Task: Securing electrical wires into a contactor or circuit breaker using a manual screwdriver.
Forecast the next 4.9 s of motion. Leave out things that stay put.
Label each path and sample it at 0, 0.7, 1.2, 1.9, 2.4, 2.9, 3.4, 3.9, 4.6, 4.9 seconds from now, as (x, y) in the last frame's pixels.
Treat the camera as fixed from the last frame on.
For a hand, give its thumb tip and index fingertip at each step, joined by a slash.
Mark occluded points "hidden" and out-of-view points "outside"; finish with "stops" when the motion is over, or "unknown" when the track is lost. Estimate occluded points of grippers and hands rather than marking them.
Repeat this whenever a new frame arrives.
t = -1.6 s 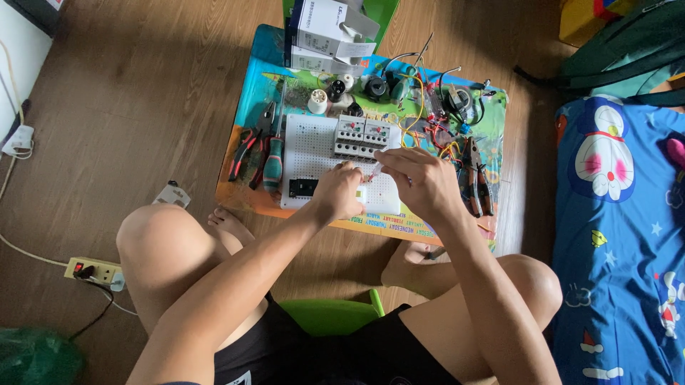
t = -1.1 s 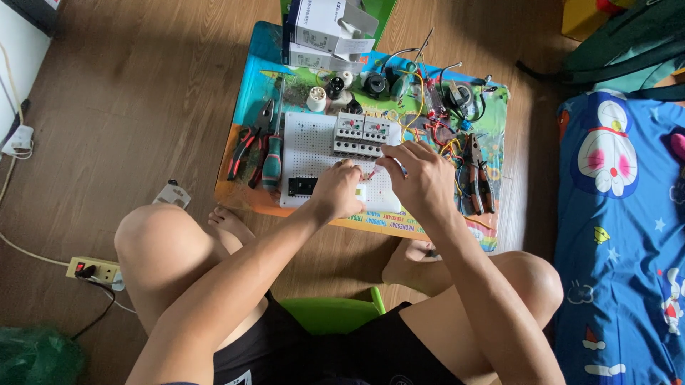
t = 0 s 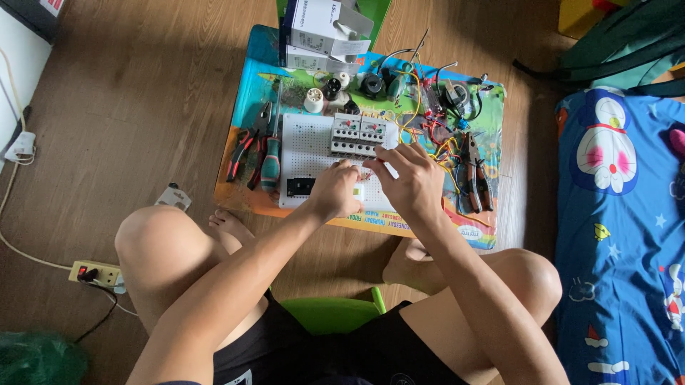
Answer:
left hand: (364, 210)/(357, 185) (364, 209)/(357, 184) (364, 208)/(357, 181) (368, 183)/(363, 177) (370, 184)/(365, 174) (368, 184)/(364, 170) (369, 183)/(362, 190) (371, 184)/(364, 173) stops
right hand: (370, 158)/(376, 153) (372, 154)/(367, 152) (375, 160)/(370, 151) (377, 162)/(373, 156) (379, 163)/(368, 159) (371, 160)/(371, 158) (369, 164)/(381, 167) (385, 160)/(386, 151) (377, 169)/(372, 159) (378, 163)/(376, 154)

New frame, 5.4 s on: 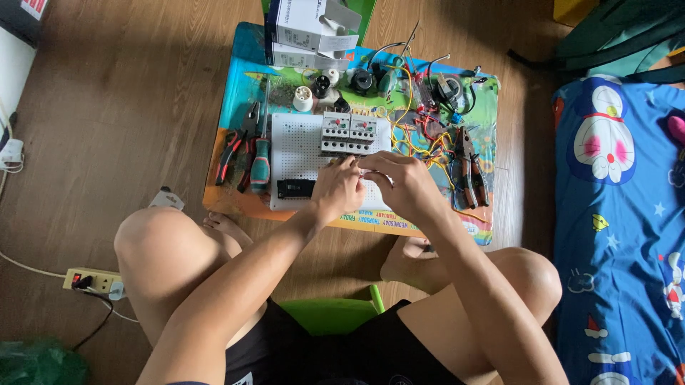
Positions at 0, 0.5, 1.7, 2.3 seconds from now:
small clear tester screwdriver with red cap: (375, 173) (378, 171) (379, 172) (453, 124)
left hand: (357, 182)/(357, 174) (357, 183)/(358, 174) (364, 177)/(361, 170) (437, 275)/(488, 239)
right hand: (365, 170)/(356, 168) (371, 164)/(368, 160) (366, 169)/(368, 160) (438, 112)/(449, 99)

